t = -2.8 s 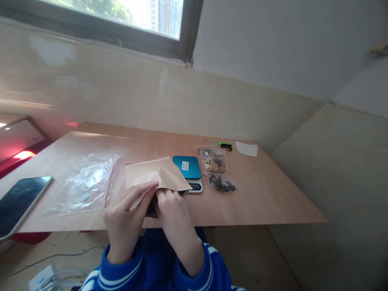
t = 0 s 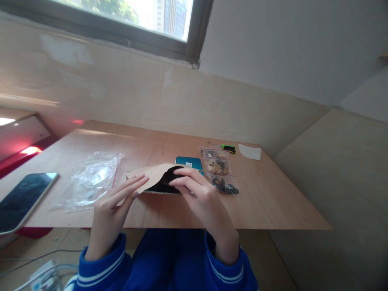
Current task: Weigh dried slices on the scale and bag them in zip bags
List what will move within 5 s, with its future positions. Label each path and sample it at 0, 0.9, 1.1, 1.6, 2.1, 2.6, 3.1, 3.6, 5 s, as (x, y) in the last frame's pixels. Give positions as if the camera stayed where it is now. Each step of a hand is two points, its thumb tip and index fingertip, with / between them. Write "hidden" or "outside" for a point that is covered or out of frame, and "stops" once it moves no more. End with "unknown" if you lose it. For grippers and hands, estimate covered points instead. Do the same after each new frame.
kraft paper pouch: (156, 178) (159, 175) (161, 174) (159, 173) (158, 173) (155, 178) (157, 179) (154, 177) (137, 174)
bunch of dried brown slices: hidden hidden (203, 154) (191, 166) stops
left hand: (138, 192)/(147, 180) (136, 190)/(142, 178) (132, 190)/(138, 179) (131, 190)/(134, 181) (131, 190)/(133, 183) (134, 197)/(138, 188) (139, 204)/(143, 197) (131, 201)/(135, 193) (106, 183)/(99, 181)
right hand: (178, 184)/(170, 187) (192, 169)/(192, 169) (211, 164)/(212, 162) (190, 162)/(190, 162) (198, 174)/(195, 174) (179, 180)/(158, 185) unknown

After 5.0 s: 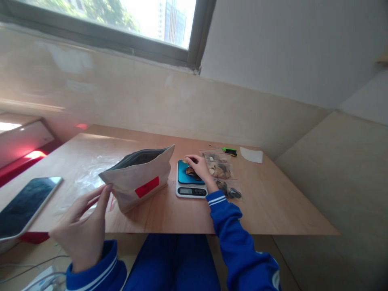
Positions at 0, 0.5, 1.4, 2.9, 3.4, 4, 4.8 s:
kraft paper pouch: (141, 178) (141, 177) (141, 178) (156, 186) (154, 186) (153, 184) (154, 177)
dark dried slices: hidden hidden hidden hidden hidden (166, 205) (207, 161)
left hand: (110, 187)/(103, 185) (111, 188)/(103, 185) (114, 187)/(105, 184) (170, 213)/(179, 197) (158, 209)/(164, 195) (152, 206)/(160, 195) (134, 197)/(136, 182)

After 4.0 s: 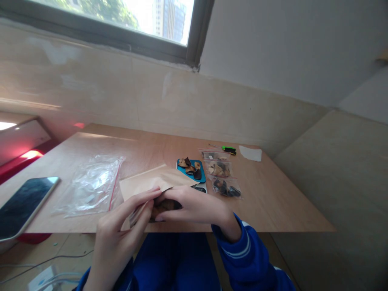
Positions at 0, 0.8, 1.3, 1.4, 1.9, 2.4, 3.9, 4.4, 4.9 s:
dark dried slices: (165, 205) (207, 160) (189, 173) (190, 173) (189, 174) (189, 174) (189, 174) hidden hidden
left hand: (151, 206)/(158, 195) (132, 197)/(134, 182) (128, 195)/(130, 182) (128, 196)/(129, 182) (127, 195)/(128, 182) (127, 195)/(129, 181) (128, 196)/(129, 183) (124, 196)/(128, 183) (107, 198)/(109, 190)
right hand: (156, 220)/(151, 213) (201, 167)/(196, 156) (189, 174)/(186, 171) (189, 175)/(186, 170) (203, 167)/(197, 161) (201, 167)/(195, 159) (194, 164)/(190, 156) (180, 179)/(183, 178) (180, 181)/(175, 182)

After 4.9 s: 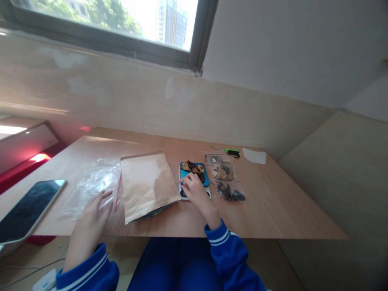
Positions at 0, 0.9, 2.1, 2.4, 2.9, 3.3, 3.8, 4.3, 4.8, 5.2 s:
clear zip bag with red seal: (100, 182) (102, 184) (169, 184) (155, 178) (152, 176) (160, 179) (159, 179) (162, 180) stops
left hand: (112, 202)/(113, 193) (113, 197)/(111, 198) (152, 194)/(147, 203) unknown
right hand: (184, 184)/(179, 185) (191, 178)/(187, 176) (178, 197)/(175, 212) (178, 200)/(175, 204) (194, 173)/(196, 164) (184, 185)/(190, 171) (194, 177)/(196, 171) (194, 168)/(197, 163) (197, 166)/(200, 162) (194, 168)/(198, 163)

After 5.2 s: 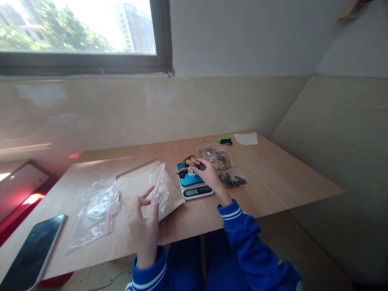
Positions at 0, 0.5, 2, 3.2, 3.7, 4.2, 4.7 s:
clear zip bag with red seal: (160, 189) (162, 195) (159, 198) (152, 202) (151, 202) (154, 201) (162, 212)
bunch of dried brown slices: (193, 162) (170, 177) (154, 193) (150, 201) (150, 198) (153, 198) (161, 204)
curled dried brown slices: (182, 172) (182, 172) (182, 172) hidden (184, 170) (183, 166) (161, 200)
left hand: (155, 200)/(150, 209) (157, 198)/(152, 207) (149, 201)/(145, 212) (132, 201)/(128, 214) (135, 200)/(130, 214) (139, 201)/(134, 213) (146, 198)/(144, 210)
right hand: (190, 167)/(193, 160) (175, 183)/(169, 177) (159, 188)/(156, 180) (167, 181)/(159, 175) (180, 174)/(183, 162) (180, 170)/(177, 165) (166, 200)/(153, 201)

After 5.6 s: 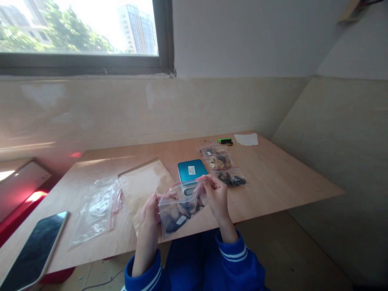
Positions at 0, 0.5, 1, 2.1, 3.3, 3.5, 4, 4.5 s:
right hand: (202, 175)/(197, 181) (209, 176)/(200, 187) (211, 177)/(199, 188) (179, 203)/(178, 187) (185, 196)/(184, 200) (191, 194)/(188, 203) (187, 194)/(184, 203) (189, 195)/(187, 200)

